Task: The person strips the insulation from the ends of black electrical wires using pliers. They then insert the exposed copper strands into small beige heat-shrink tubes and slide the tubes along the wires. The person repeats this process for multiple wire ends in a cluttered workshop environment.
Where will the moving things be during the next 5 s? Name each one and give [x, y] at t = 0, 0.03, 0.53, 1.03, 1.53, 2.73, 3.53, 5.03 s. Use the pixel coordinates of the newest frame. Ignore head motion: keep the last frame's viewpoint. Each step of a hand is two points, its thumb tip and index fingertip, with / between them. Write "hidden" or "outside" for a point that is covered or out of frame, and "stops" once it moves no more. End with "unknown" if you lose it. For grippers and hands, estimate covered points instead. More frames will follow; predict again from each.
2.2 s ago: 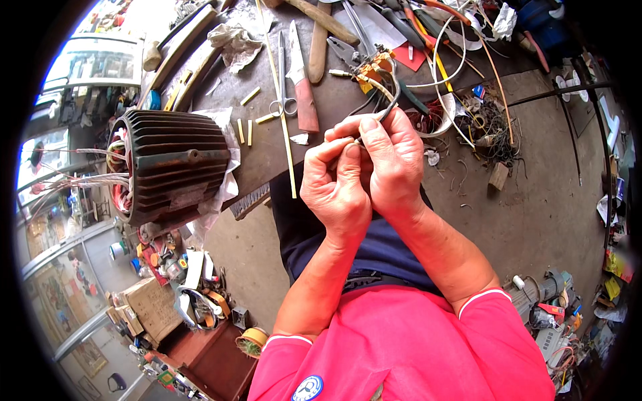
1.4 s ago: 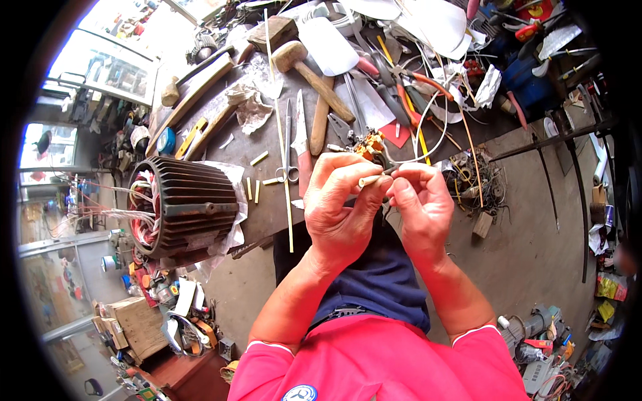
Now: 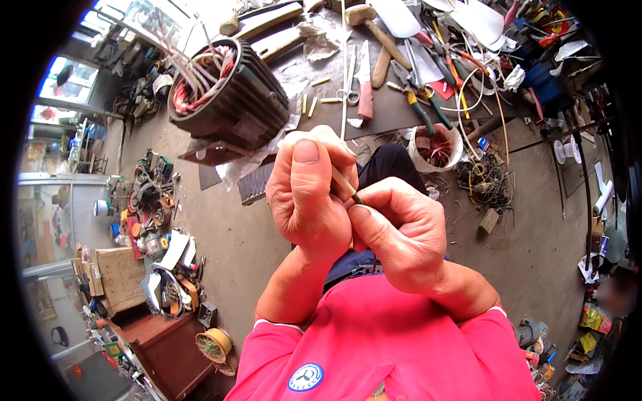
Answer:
orange terminal block with black wires: hidden hidden hidden hidden hidden [266, 197] [274, 199] [320, 188]
beige insulating sleeve tube: [342, 182] [340, 189] [339, 207] [348, 196] [328, 173] [336, 197] [365, 200] hidden
pliers with yellow and dark green handles: [416, 95] [416, 95] [416, 95] [416, 95] [416, 95] [451, 129] [456, 183] [475, 211]
left hand: [297, 139]/[342, 158] [292, 145]/[338, 163] [295, 176]/[334, 189] [305, 172]/[344, 179] [332, 186]/[353, 189] [332, 202]/[318, 198] [350, 208]/[336, 205] [395, 237]/[383, 224]
right hand: [352, 210]/[350, 211] [349, 214]/[347, 216] [344, 225]/[343, 226] [351, 216]/[348, 212] [352, 215]/[351, 210] [455, 159]/[455, 145] [491, 182]/[487, 164] [521, 212]/[532, 203]

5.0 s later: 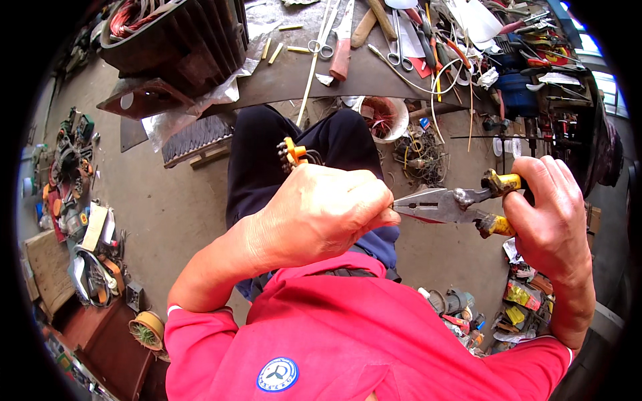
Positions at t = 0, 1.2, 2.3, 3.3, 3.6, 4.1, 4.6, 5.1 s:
orange terminal block with black wires: [292, 153] [309, 158] [298, 161] [299, 164] [294, 163] [292, 166] [300, 172] [275, 186]
beige insulating sleeve tube: hidden [394, 193] [402, 199] [393, 211] [380, 216] [383, 217] [385, 219] [378, 222]
pliers with yellow and dark green handles: [475, 205] [489, 206] [482, 213] [479, 218] stops
left hand: [384, 221]/[376, 207] [391, 202]/[408, 186] [385, 197]/[393, 183] [386, 228]/[383, 211] [365, 222]/[361, 210] [384, 223]/[383, 208] [377, 229]/[377, 235] [361, 234]/[357, 232]
right hand: [514, 212]/[529, 208] [526, 223]/[541, 218] [520, 229]/[529, 225] [520, 231]/[536, 227] [518, 234]/[533, 230] [514, 235]/[527, 232] [517, 230]/[532, 226] [515, 228]/[529, 223]

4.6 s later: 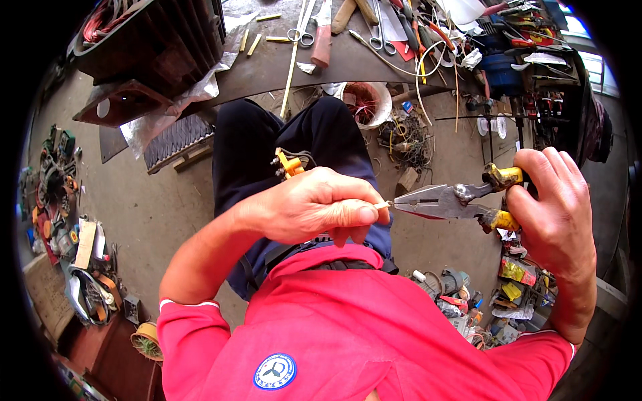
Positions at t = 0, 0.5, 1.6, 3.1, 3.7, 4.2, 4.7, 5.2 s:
orange terminal block with black wires: [289, 164] [263, 181] [266, 175] [278, 168] [284, 162] [283, 177] [276, 180] [278, 171]
pliers with yellow and dark green handles: [475, 202] [475, 201] [470, 200] [460, 226] [466, 216] [478, 215] [466, 228] [462, 223]
left hand: [375, 216]/[374, 223] [358, 223]/[353, 222] [363, 205]/[378, 196] [363, 229]/[360, 217] [369, 213]/[376, 199] [368, 234]/[373, 216] [365, 237]/[371, 229] [365, 227]/[364, 217]
right hand: [516, 209]/[531, 204] [513, 206]/[527, 201] [508, 199]/[511, 185] [497, 233]/[506, 227] [504, 230]/[509, 223] [513, 222]/[528, 217] [507, 234]/[521, 228] [502, 235]/[515, 228]

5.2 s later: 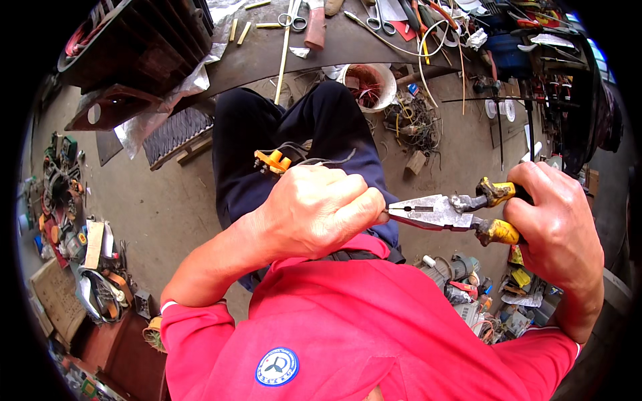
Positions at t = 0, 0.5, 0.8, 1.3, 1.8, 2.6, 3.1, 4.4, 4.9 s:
orange terminal block with black wires: [273, 161] [277, 162] [261, 173] [278, 173] [278, 165] [287, 152] [273, 163] [279, 162] [271, 177]
pliers with yellow and dark green handles: [470, 213] [485, 205] [494, 197] [487, 208] [475, 219] [484, 204] [471, 222] [474, 228] [483, 207]
left hand: [366, 217]/[364, 207] [365, 214]/[366, 201] [357, 206]/[353, 194] [386, 227]/[401, 199] [369, 229]/[366, 222] [381, 217]/[385, 200] [362, 226]/[360, 216] [362, 232]/[362, 225] [363, 215]/[370, 201]
right hand: [513, 227]/[527, 219] [525, 213]/[543, 207] [528, 211]/[548, 204] [530, 219]/[548, 215] [521, 227]/[536, 220] [525, 216]/[543, 210] [515, 232]/[531, 224] [512, 239]/[530, 229] [518, 221]/[533, 212]

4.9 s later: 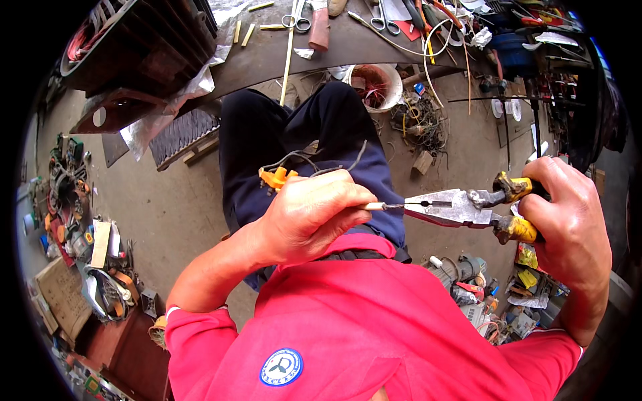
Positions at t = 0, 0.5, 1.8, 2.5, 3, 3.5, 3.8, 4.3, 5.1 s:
orange terminal block with black wires: [277, 178] [268, 184] [286, 184] [290, 162] [308, 141] [298, 144] [295, 159] [276, 164] [284, 160]
beige insulating sleeve tube: [373, 207] [374, 203] [384, 215] hidden hidden hidden hidden hidden hidden
pliers with yellow and dark green handles: [488, 209] [480, 198] [493, 212] [476, 213] [501, 194] [493, 199] [467, 196] [462, 172] [476, 203]
left hand: [368, 216]/[376, 202] [369, 214]/[375, 202] [379, 224]/[395, 213] [357, 215]/[368, 207] [397, 199]/[400, 187] [386, 196]/[389, 206] [386, 217]/[384, 208] [370, 177]/[382, 170] [356, 204]/[363, 200]
right hand: [524, 223]/[539, 215] [526, 207]/[519, 176] [533, 222]/[554, 214] [530, 226]/[546, 214] [532, 214]/[541, 203] [531, 231]/[527, 216] [519, 222]/[508, 204] [514, 205]/[494, 182] [526, 216]/[529, 207]

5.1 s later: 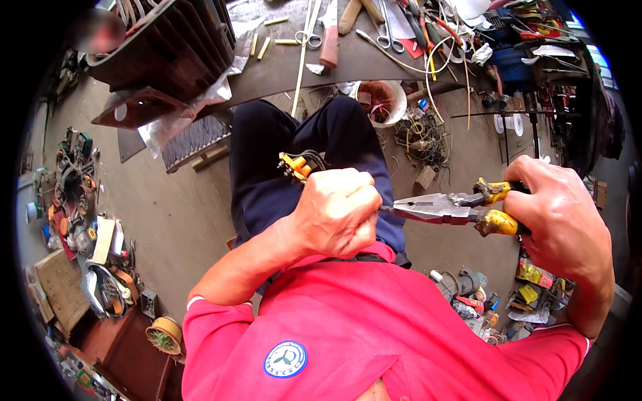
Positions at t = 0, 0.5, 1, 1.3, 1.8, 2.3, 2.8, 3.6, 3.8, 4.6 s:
orange terminal block with black wires: [295, 166] [292, 163] [287, 174] [288, 169] [298, 173] [309, 178] [319, 167] [311, 168] [292, 169] [324, 168]
beige insulating sleeve tube: hidden hidden hidden hidden hidden [338, 152] [328, 144] [316, 134] [279, 119] [303, 147]
pliers with yellow and dark green handles: [470, 209] [469, 204] [472, 209] [478, 211] [502, 201] [535, 115] [544, 135] [487, 77] [449, 44] [418, 33]
left hand: [359, 209]/[366, 205] [384, 219]/[380, 205] [369, 222]/[373, 213] [370, 220]/[374, 212] [342, 206]/[338, 196] [327, 125]/[350, 151] [345, 146]/[331, 146] [310, 156]/[326, 141] [276, 135]/[289, 117] [304, 164]/[319, 136]
right hand: [518, 220]/[520, 211] [516, 212]/[529, 205] [508, 218]/[521, 206] [512, 224]/[525, 211] [529, 220]/[533, 208] [569, 142]/[557, 135] [576, 155]/[561, 145] [518, 102]/[507, 95] [481, 70]/[463, 58] [364, 116]/[363, 123]

